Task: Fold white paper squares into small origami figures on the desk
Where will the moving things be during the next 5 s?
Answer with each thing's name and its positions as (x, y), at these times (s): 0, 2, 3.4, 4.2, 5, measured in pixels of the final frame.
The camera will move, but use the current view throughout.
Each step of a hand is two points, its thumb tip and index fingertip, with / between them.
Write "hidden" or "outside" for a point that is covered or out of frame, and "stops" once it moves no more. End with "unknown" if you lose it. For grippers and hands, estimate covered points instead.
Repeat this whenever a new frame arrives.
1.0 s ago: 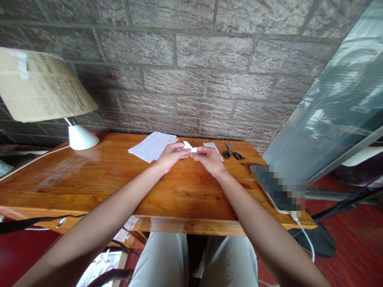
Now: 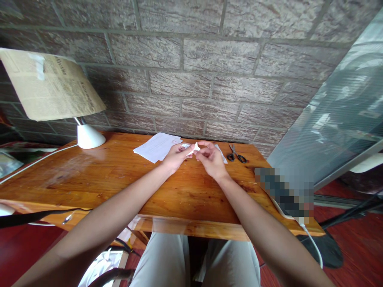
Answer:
small white origami figure: (194, 149) (178, 137) (197, 148) (195, 147) (199, 147)
black-handled scissors: (235, 155) hidden (191, 161) stops
left hand: (196, 146)/(196, 148) (183, 136)/(184, 135) (197, 150)/(195, 146) (196, 149)/(191, 146) (193, 150)/(190, 144)

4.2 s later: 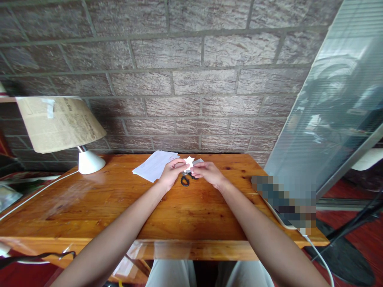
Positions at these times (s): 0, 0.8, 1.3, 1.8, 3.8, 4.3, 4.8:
small white origami figure: (189, 163) (194, 163) (237, 162) hidden (242, 162) (240, 164) (230, 166)
left hand: (190, 165)/(186, 163) (188, 167)/(185, 161) (190, 168)/(190, 167) (190, 169)/(190, 169) stops
right hand: (190, 169)/(190, 170) (198, 163)/(198, 165) (240, 161)/(243, 165) unknown

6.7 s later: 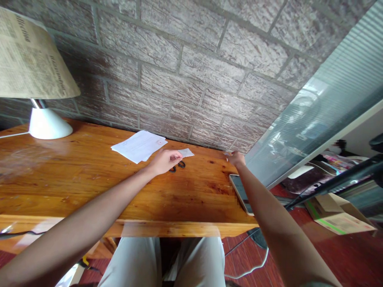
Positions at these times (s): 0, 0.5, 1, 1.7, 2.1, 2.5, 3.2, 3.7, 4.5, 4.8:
white paper strip: (186, 153) (186, 153) (186, 153) (186, 153) (186, 153) (185, 155) (191, 156) (189, 152) (90, 152) (90, 152)
white paper sheet with red stamp: (141, 145) (141, 145) (141, 145) (144, 144) (145, 144) (148, 143) (150, 143) (148, 137) (140, 148) (170, 149)
left hand: (181, 159)/(182, 160) (170, 151)/(172, 148) (153, 150)/(155, 147) (148, 143)/(152, 140) (152, 145)/(155, 141) (151, 144)/(155, 140) (157, 147)/(161, 144) (147, 139)/(151, 138) (121, 150)/(135, 141) (178, 160)/(183, 157)
right hand: (224, 155)/(231, 154) (228, 154)/(233, 155) (202, 151)/(201, 151) (203, 156)/(200, 160) (201, 158)/(198, 160) (190, 159)/(190, 149) (201, 163)/(198, 164) (198, 158)/(195, 154) (158, 150)/(154, 157) (192, 149)/(192, 147)

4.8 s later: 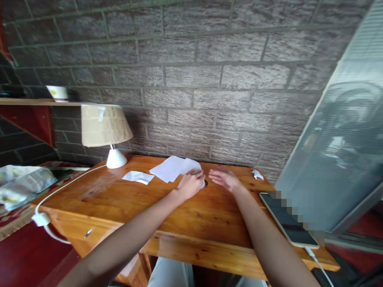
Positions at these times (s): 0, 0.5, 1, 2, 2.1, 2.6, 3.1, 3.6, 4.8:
white paper sheet with red stamp: (191, 168) (209, 158) (212, 155) (204, 177) (205, 180) (209, 174) (204, 177) (208, 172) (203, 160)
left hand: (199, 178)/(204, 176) (200, 162)/(200, 164) (191, 158)/(195, 158) (198, 165)/(201, 166) (197, 164)/(199, 164) (198, 164)/(197, 161) (195, 162)/(197, 162) (200, 168)/(201, 161) (190, 160)/(187, 159)
right hand: (211, 167)/(211, 165) (217, 162)/(214, 158) (216, 168)/(213, 163) (210, 174)/(209, 169) (209, 176)/(209, 169) (215, 168)/(214, 167) (211, 172)/(211, 168) (216, 167)/(216, 163) (226, 166)/(227, 163)

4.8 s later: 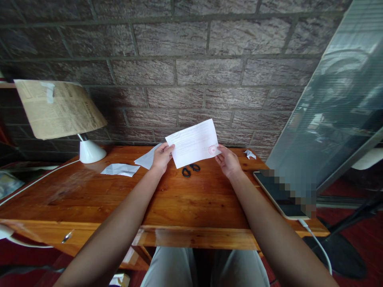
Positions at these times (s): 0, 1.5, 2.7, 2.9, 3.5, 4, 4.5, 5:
white paper sheet with red stamp: (193, 143) (191, 145) (190, 147) (189, 148) (193, 157) (193, 163) (186, 167) (186, 167)
left hand: (177, 145)/(174, 144) (172, 141)/(169, 140) (173, 142)/(170, 142) (173, 143)/(170, 143) (184, 147)/(184, 144) (184, 149)/(187, 149) (173, 139)/(185, 143) (179, 140)/(181, 143)
right hand: (218, 148)/(219, 145) (215, 150)/(217, 149) (209, 152)/(217, 142) (196, 163)/(205, 143) (202, 157)/(199, 154) (200, 157)/(196, 150) (196, 169)/(185, 155) (194, 157)/(192, 154)

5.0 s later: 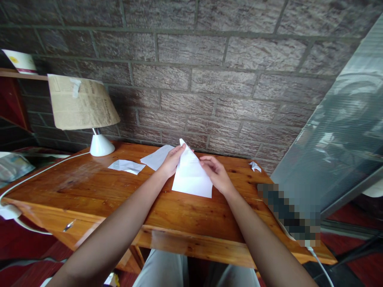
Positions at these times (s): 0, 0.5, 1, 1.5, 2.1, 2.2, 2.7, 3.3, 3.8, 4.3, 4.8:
white paper sheet with red stamp: (191, 172) (191, 174) (191, 175) (190, 174) (190, 178) (191, 178) (191, 178) (191, 179) (191, 181) (191, 185) (192, 189)
left hand: (187, 145)/(189, 148) (188, 144)/(192, 143) (180, 140)/(185, 139) (181, 140)/(184, 141) (182, 141)/(183, 143) (181, 140)/(184, 142) (183, 144)/(184, 140) (184, 145)/(183, 143) (186, 146)/(186, 146) (194, 154)/(193, 147) (196, 156)/(195, 151)
right hand: (201, 163)/(199, 159) (196, 169)/(197, 164) (197, 168)/(197, 163) (196, 168)/(196, 163) (193, 172)/(193, 167) (193, 172)/(193, 167) (194, 170)/(194, 165) (193, 173)/(192, 168) (191, 176)/(191, 172) (191, 179)/(190, 175) (190, 178)/(190, 178)

